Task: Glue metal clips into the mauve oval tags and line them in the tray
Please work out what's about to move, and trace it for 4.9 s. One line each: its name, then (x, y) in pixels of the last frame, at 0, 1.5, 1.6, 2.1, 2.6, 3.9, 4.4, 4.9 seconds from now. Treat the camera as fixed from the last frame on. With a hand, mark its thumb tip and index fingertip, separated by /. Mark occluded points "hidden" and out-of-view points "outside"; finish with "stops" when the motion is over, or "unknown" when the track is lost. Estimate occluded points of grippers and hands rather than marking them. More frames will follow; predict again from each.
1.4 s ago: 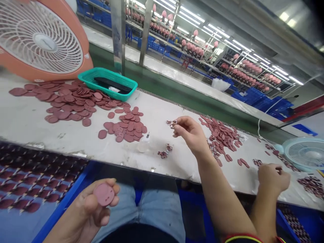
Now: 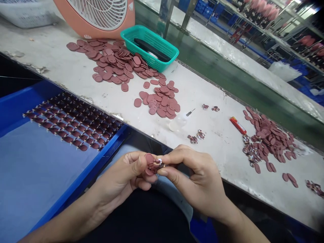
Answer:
small ornate metal clip: (157, 163) (153, 186) (152, 179) (146, 155) (150, 159) (166, 159) (160, 161) (158, 162)
left hand: (149, 156)/(155, 166) (145, 171)/(153, 168) (146, 163)/(153, 166) (143, 150)/(147, 167) (149, 157)/(154, 169) (152, 155)/(149, 172) (152, 154)/(152, 170) (154, 150)/(156, 168)
right hand: (158, 169)/(156, 164) (156, 190)/(147, 170) (154, 186)/(145, 167) (156, 165)/(149, 157) (152, 166)/(148, 155) (163, 165)/(164, 159) (159, 166)/(159, 162) (158, 168)/(157, 162)

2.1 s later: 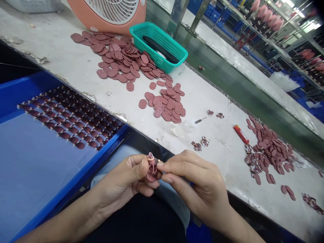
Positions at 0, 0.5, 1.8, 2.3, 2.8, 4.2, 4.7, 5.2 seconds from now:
mauve oval tag: (151, 173) (155, 179) (157, 174) (158, 174) (158, 173) (152, 189) (150, 193) (151, 188)
small ornate metal clip: (152, 163) (156, 168) (174, 170) (167, 172) (165, 173) (158, 213) (157, 223) (158, 214)
left hand: (152, 160)/(152, 176) (158, 168)/(160, 179) (159, 165)/(155, 182) (161, 165)/(157, 180) (163, 161)/(161, 178) (152, 195)/(161, 186) (155, 212)/(159, 187) (157, 213)/(163, 183)
right hand: (164, 177)/(158, 168) (159, 177)/(155, 164) (173, 177)/(174, 172) (167, 179)/(169, 175) (166, 181)/(166, 174) (155, 222)/(146, 198) unknown

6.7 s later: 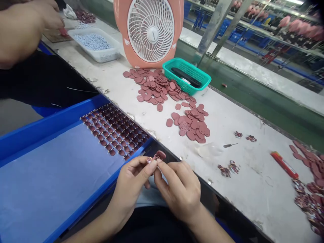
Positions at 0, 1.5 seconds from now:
left hand: (159, 160)/(156, 164) (130, 141)/(128, 134)
right hand: (159, 170)/(158, 164) (206, 157)/(230, 145)

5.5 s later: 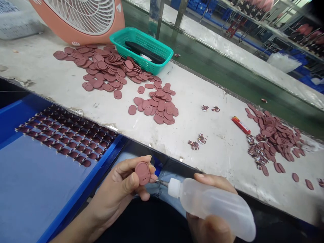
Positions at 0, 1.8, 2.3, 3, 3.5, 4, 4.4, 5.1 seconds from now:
translucent glue bottle: (213, 205) (181, 134) stops
mauve oval tag: (142, 173) hidden hidden (159, 178) (160, 193) (160, 191) (156, 186) (154, 186)
small ornate metal clip: (177, 55) (207, 62) (214, 99) (212, 119) stops
small ornate metal clip: (193, 144) (193, 144) (193, 144) (195, 166) (170, 188) (167, 189) (164, 185) (161, 187)
right hand: (216, 224)/(200, 179) (204, 64)/(206, 62) (209, 96)/(210, 93) (199, 168)/(194, 161) (173, 199)/(171, 192) (169, 201)/(168, 196) (165, 196)/(165, 196) (164, 195)/(163, 194)

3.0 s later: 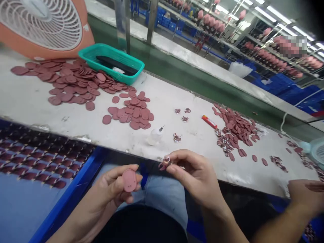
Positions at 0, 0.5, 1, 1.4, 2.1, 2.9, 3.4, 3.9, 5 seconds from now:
mauve oval tag: (130, 180) (130, 193) (129, 192) (128, 188) (126, 188) (113, 202) (106, 203) (103, 208) (113, 187)
small ornate metal clip: (165, 163) (139, 186) (136, 188) (134, 186) (132, 188) (122, 225) (117, 222) (119, 228) (120, 199)
left hand: (129, 175)/(133, 168) (132, 185)/(138, 182) (127, 186)/(137, 182) (126, 180)/(135, 181) (128, 181)/(134, 179) (114, 214)/(123, 191) (107, 212)/(117, 190) (107, 226)/(116, 195) (109, 194)/(121, 170)
right hand: (166, 164)/(163, 159) (139, 195)/(136, 189) (136, 197)/(134, 193) (133, 194)/(133, 194) (134, 194)/(131, 193) (132, 216)/(119, 220) (126, 224)/(116, 202) (132, 214)/(115, 208) (125, 193)/(114, 192)

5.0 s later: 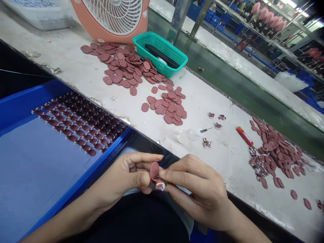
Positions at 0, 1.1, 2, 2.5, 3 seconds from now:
translucent glue bottle: (189, 136) (189, 136) (189, 136) (205, 154) (175, 166)
mauve oval tag: (154, 171) (90, 156) hidden hidden hidden
mauve oval tag: (145, 107) (145, 107) (145, 107) (148, 133) (153, 179)
small ornate metal clip: (159, 184) (84, 157) hidden hidden hidden
left hand: (155, 177)/(159, 158) (87, 158)/(87, 159) (110, 138)/(111, 134) (138, 141)/(147, 138) (157, 160)/(160, 175)
right hand: (167, 181)/(160, 177) (143, 171)/(139, 172) (187, 148)/(202, 141) (196, 156)/(194, 143) (158, 181)/(163, 163)

